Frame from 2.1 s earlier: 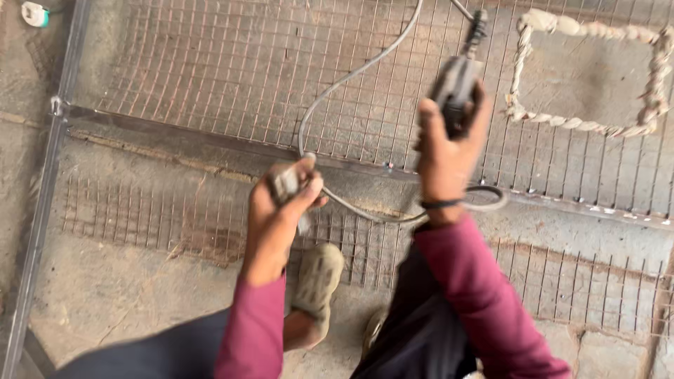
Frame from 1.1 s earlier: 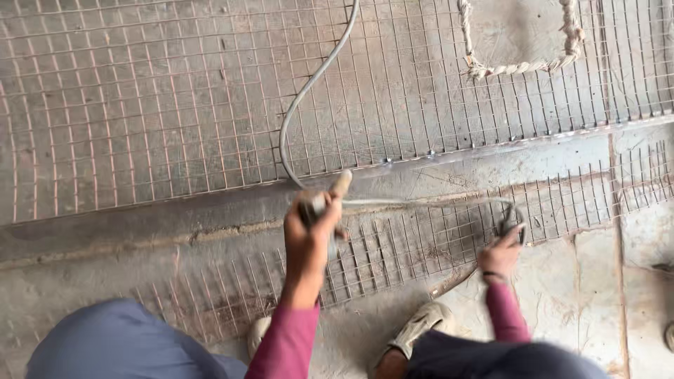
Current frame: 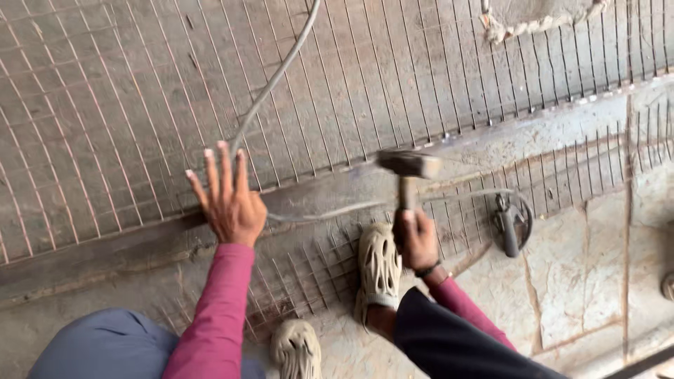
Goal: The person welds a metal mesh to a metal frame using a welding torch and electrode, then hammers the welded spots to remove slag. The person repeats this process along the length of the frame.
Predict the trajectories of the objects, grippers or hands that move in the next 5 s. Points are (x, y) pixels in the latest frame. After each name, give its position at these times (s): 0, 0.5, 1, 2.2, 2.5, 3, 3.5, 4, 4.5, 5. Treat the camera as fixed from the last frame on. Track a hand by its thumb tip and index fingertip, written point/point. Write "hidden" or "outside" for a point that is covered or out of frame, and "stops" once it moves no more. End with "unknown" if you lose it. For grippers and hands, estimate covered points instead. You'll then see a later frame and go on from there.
hammer with wooden handle: (408, 187) (408, 182) (364, 198) (361, 203) (354, 201) (427, 188) (397, 190) (408, 211) (365, 227) (311, 179)
black welding electrode holder with rod and cable: (509, 225) (509, 225) (509, 225) (509, 225) (509, 225) (509, 225) (509, 225) (509, 225) (509, 225) (479, 201)
left hand: (250, 189)/(241, 150) (252, 184)/(237, 152) (247, 197)/(237, 159) (243, 202)/(236, 163) (240, 198)/(235, 161) (242, 199)/(233, 160) (236, 197)/(228, 157) (230, 196)/(222, 155) (325, 243)/(348, 200) (311, 196)/(291, 181)
right hand: (406, 207)/(398, 222) (406, 209)/(396, 225) (379, 220)/(377, 237) (358, 225)/(355, 236) (367, 227)/(362, 231) (405, 210)/(409, 226) (409, 209)/(404, 228) (414, 232)/(411, 253) (389, 261)/(389, 249) (466, 207)/(487, 203)

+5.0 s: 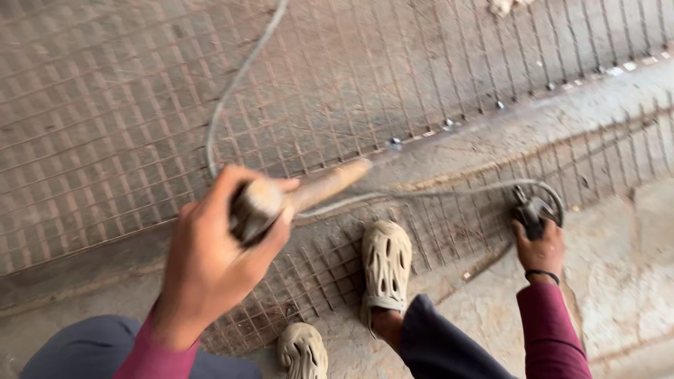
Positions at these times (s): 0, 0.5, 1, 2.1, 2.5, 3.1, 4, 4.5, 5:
hammer with wooden handle: (286, 200) (308, 163) (309, 163) (295, 173) (294, 172) (283, 172) (287, 150) (287, 147) (289, 143)
black welding electrode holder with rod and cable: (529, 217) (572, 237) (600, 265) (522, 269) (500, 285) (510, 275) (469, 314) (461, 315) (453, 313)
left hand: (285, 216)/(267, 202) (316, 171)/(304, 164) (316, 171)/(301, 161) (307, 177)/(290, 168) (306, 181)/(288, 170) (295, 178)/(280, 167) (304, 156)/(285, 148) (307, 150)/(285, 144) (301, 150)/(287, 134)
right hand: (515, 223)/(541, 219) (591, 237)/(561, 237) (574, 277)/(587, 258) (525, 280)/(535, 256) (469, 320)/(491, 265) (504, 312)/(520, 249) (470, 319)/(475, 291) (465, 324)/(467, 294) (461, 322)/(454, 293)

